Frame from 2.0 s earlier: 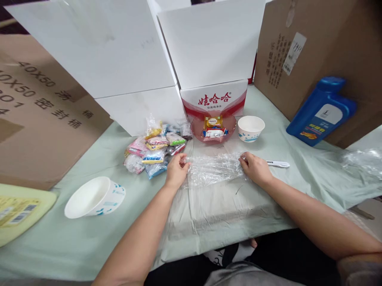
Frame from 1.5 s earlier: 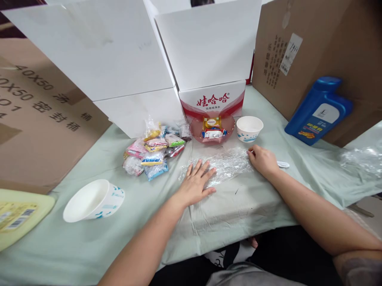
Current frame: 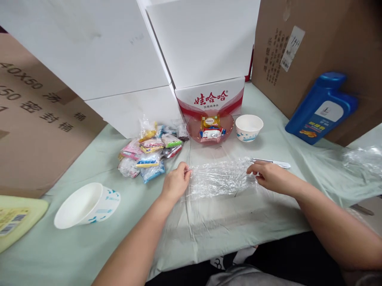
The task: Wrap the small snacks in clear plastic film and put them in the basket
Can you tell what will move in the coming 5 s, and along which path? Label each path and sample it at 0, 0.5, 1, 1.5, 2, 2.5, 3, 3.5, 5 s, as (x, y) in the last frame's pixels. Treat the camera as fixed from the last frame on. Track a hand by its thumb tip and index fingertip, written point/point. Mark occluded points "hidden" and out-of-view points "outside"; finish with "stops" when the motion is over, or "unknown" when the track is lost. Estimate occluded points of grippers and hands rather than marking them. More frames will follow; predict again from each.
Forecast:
clear plastic film sheet: (220, 178) (216, 178) (223, 182) (221, 180) (221, 177) (220, 182) (215, 180) (242, 199) (225, 187)
right hand: (261, 176)/(247, 175) (257, 178)/(247, 175) (241, 176)/(238, 166) (249, 210)/(240, 197) (260, 193)/(257, 195) (252, 177)/(252, 180) (249, 174)/(250, 170) (261, 211)/(252, 204) (227, 207)/(215, 192)

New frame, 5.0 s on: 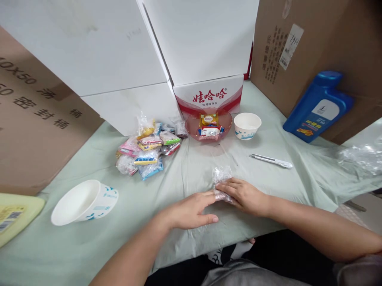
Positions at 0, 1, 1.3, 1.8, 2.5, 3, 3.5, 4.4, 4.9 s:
clear plastic film sheet: (223, 184) (217, 188) (223, 185) (226, 183) (233, 138) hidden hidden hidden hidden
clear plastic film sheet: (180, 127) (180, 127) (180, 127) (180, 127) (180, 127) (180, 127) (178, 126) (185, 137) (192, 151)
dark brown snack packet: (181, 133) (181, 133) (181, 133) (181, 133) (181, 133) (181, 133) (178, 132) (185, 141) (193, 155)
left hand: (218, 219)/(229, 199) (210, 190)/(215, 186) (209, 194)/(219, 194) (217, 198)/(223, 194) (201, 180)/(205, 182) (205, 184)/(207, 182) (206, 187)/(208, 181) (191, 169)/(194, 165) (184, 165)/(183, 159)
right hand: (224, 203)/(213, 188) (222, 211)/(220, 211) (229, 182)/(227, 185) (237, 166)/(236, 165) (239, 145)/(228, 142) (224, 110)/(231, 115) (181, 140)/(177, 134) (189, 150)/(184, 140) (206, 158)/(196, 156)

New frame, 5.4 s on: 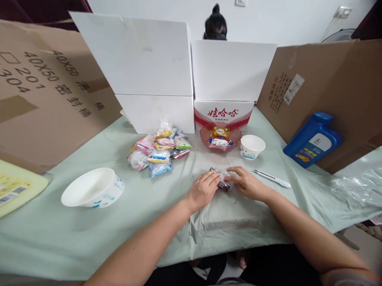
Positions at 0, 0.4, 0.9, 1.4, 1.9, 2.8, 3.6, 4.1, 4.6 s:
clear plastic film sheet: (221, 179) (224, 180) (223, 181) (230, 190) (222, 206) (219, 204) (222, 195) (219, 198) (217, 192)
dark brown snack packet: (221, 181) (223, 182) (220, 183) (221, 185) (222, 189) (217, 182) (231, 135) (234, 136) (234, 136)
white utility knife: (272, 179) (255, 174) (254, 173) (272, 170) stops
left hand: (217, 187)/(223, 179) (221, 189)/(225, 187) (198, 175)/(200, 176) (218, 211)/(218, 210) (211, 197)/(214, 192) (212, 192)/(216, 176) (212, 193)/(213, 185) (214, 198)/(212, 180) (208, 233)/(206, 215)
right hand: (240, 181)/(225, 178) (259, 175)/(254, 173) (257, 174)/(251, 172) (254, 179)/(237, 183) (236, 207)/(237, 205) (227, 187)/(219, 175) (229, 128)/(236, 126) (227, 189)/(223, 175) (244, 232)/(236, 209)

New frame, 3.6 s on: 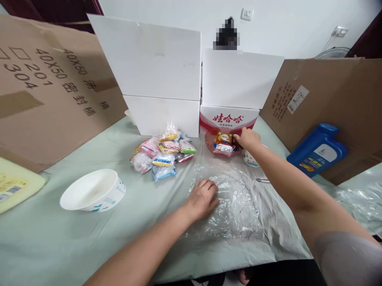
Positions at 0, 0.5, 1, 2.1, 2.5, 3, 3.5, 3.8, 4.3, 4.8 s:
clear plastic film sheet: (228, 203) (223, 205) (222, 200) (226, 201) (225, 201) (224, 198) (230, 197) (227, 197) (226, 195) (226, 193)
left hand: (217, 200)/(218, 192) (219, 205)/(217, 186) (214, 244)/(212, 224) (202, 188)/(201, 188) (199, 186)/(197, 182) (191, 184)/(192, 180) (219, 214)/(223, 193) (219, 213)/(222, 192) (205, 223)/(203, 210) (193, 204)/(195, 207)
right hand: (236, 134)/(242, 132) (232, 197)/(228, 182) (253, 244)/(244, 219) (254, 181)/(248, 186) (248, 190)/(246, 185) (249, 184)/(245, 180) (255, 179)/(249, 176) (247, 193)/(241, 189) (257, 223)/(251, 215) (264, 205)/(261, 207)

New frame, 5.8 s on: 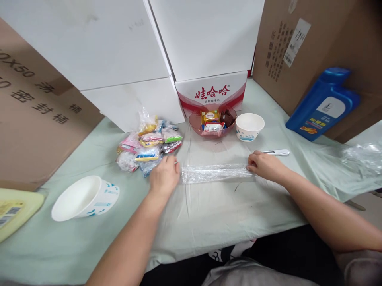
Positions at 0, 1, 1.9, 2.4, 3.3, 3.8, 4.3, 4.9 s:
clear plastic film sheet: (215, 172) (224, 186) (218, 187) (220, 183) (227, 181) (226, 181) (221, 180) hidden
left hand: (181, 165)/(181, 165) (242, 238)/(243, 197) (231, 230)/(236, 204) (203, 189)/(204, 191) (219, 203)/(228, 191) (223, 200)/(229, 189) (212, 190)/(214, 189) (210, 188)/(210, 186)
right hand: (249, 166)/(251, 167) (243, 177)/(229, 180) (220, 184)/(209, 165) (234, 186)/(222, 178) (231, 175)/(225, 175) (227, 173)/(226, 172) (228, 185)/(223, 187) (237, 124)/(243, 128)

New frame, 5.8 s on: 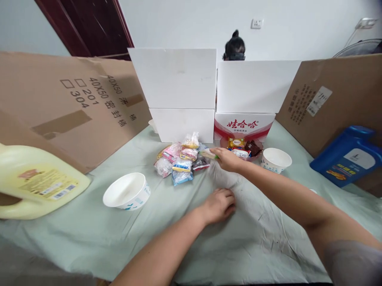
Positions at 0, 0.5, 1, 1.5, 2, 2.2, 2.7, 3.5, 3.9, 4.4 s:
green-ended wafer packet: (209, 154) (245, 189) (244, 189) (246, 197) (245, 190) (251, 190) (244, 191) (244, 192) (248, 199) (260, 170)
clear plastic film sheet: (208, 153) (247, 189) (246, 189) (247, 198) (249, 190) (255, 191) (248, 203) (245, 205) (247, 216) (255, 217)
left hand: (234, 208)/(235, 207) (233, 200)/(242, 192) (237, 201)/(244, 200) (241, 200)/(242, 194) (227, 191)/(226, 188) (234, 203)/(237, 207) (225, 210)/(227, 204) (238, 202)/(243, 198) (238, 215)/(241, 185) (240, 230)/(235, 192)
right hand: (217, 160)/(209, 151) (277, 195)/(263, 187) (257, 197)/(250, 191) (254, 205)/(251, 188) (284, 187)/(281, 183) (278, 193)/(271, 182) (269, 212)/(270, 208) (254, 202)/(247, 187) (256, 208)/(247, 192) (269, 167)/(258, 164)

